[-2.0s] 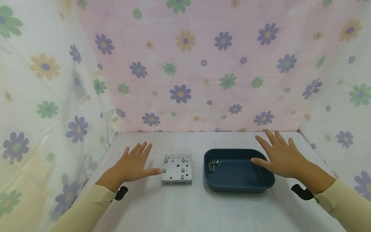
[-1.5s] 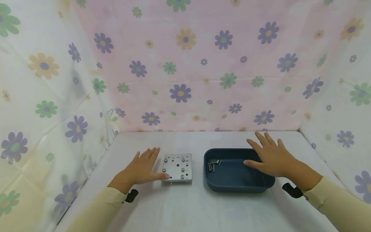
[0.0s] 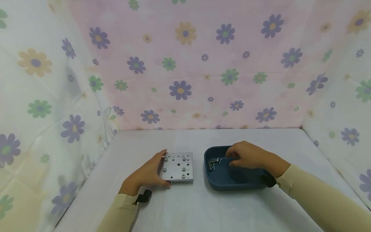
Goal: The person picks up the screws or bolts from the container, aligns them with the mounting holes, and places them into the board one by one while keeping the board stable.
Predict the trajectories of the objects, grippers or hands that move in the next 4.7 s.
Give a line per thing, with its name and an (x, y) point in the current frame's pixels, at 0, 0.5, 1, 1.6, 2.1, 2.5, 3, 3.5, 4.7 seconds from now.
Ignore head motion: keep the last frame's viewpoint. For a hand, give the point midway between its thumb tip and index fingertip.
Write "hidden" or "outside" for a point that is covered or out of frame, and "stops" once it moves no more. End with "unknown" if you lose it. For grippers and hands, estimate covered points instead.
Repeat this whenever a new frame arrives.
large silver bolt: (214, 159) (214, 159) (214, 159) (214, 159) (216, 161) (217, 161) (214, 161) (213, 154) (190, 153)
right hand: (224, 162) (216, 159) (215, 162) (215, 163) (216, 165) (217, 164) (214, 160) (212, 152) (187, 149)

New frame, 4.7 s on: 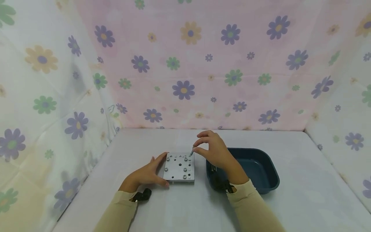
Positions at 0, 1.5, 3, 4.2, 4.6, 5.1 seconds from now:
large silver bolt: (192, 153) (181, 163) stops
right hand: (189, 149) (176, 158) (176, 159) (207, 151) (216, 152) (222, 157)

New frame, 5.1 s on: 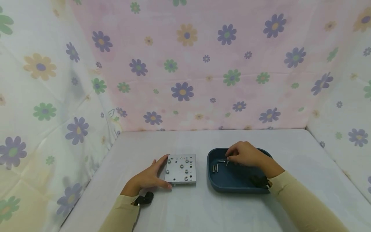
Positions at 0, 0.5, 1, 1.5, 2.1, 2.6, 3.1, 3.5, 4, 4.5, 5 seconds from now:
long thin silver screw: (221, 162) (221, 162) (221, 162) (221, 164) (222, 164) (222, 164) (221, 155) (219, 150) (217, 147) (207, 155) (201, 162)
right hand: (223, 158) (224, 162) (220, 163) (220, 164) (222, 165) (223, 163) (221, 154) (219, 149) (215, 144) (205, 153) (198, 159)

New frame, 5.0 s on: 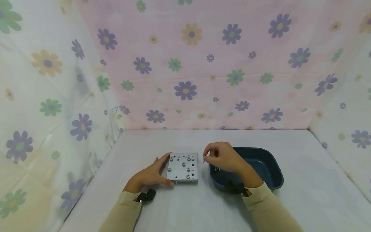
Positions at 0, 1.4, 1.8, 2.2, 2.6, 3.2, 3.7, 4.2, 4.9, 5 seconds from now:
long thin silver screw: (204, 160) (193, 172) stops
right hand: (200, 158) (188, 170) (188, 170) (188, 170) (187, 171) (188, 174) (188, 174) (189, 174) (190, 168) (190, 167)

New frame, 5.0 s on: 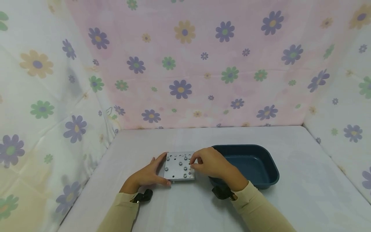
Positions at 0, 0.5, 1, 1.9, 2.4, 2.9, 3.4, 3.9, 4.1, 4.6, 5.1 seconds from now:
right hand: (187, 166) (193, 157) (205, 153) (217, 161) (213, 162) (208, 167) (208, 167) (207, 161) (207, 160) (210, 161) (215, 162)

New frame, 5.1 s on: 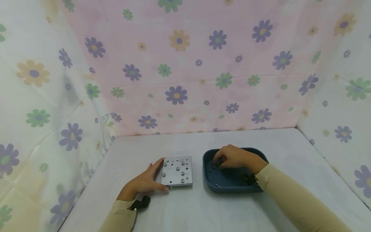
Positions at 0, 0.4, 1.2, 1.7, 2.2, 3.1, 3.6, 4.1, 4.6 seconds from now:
short silver screw: (217, 165) (217, 165) (212, 162) (204, 156) (196, 154) (172, 157) stops
right hand: (212, 166) (211, 168) (206, 164) (200, 156) (191, 152) (167, 156) (166, 158) (166, 158) (171, 153)

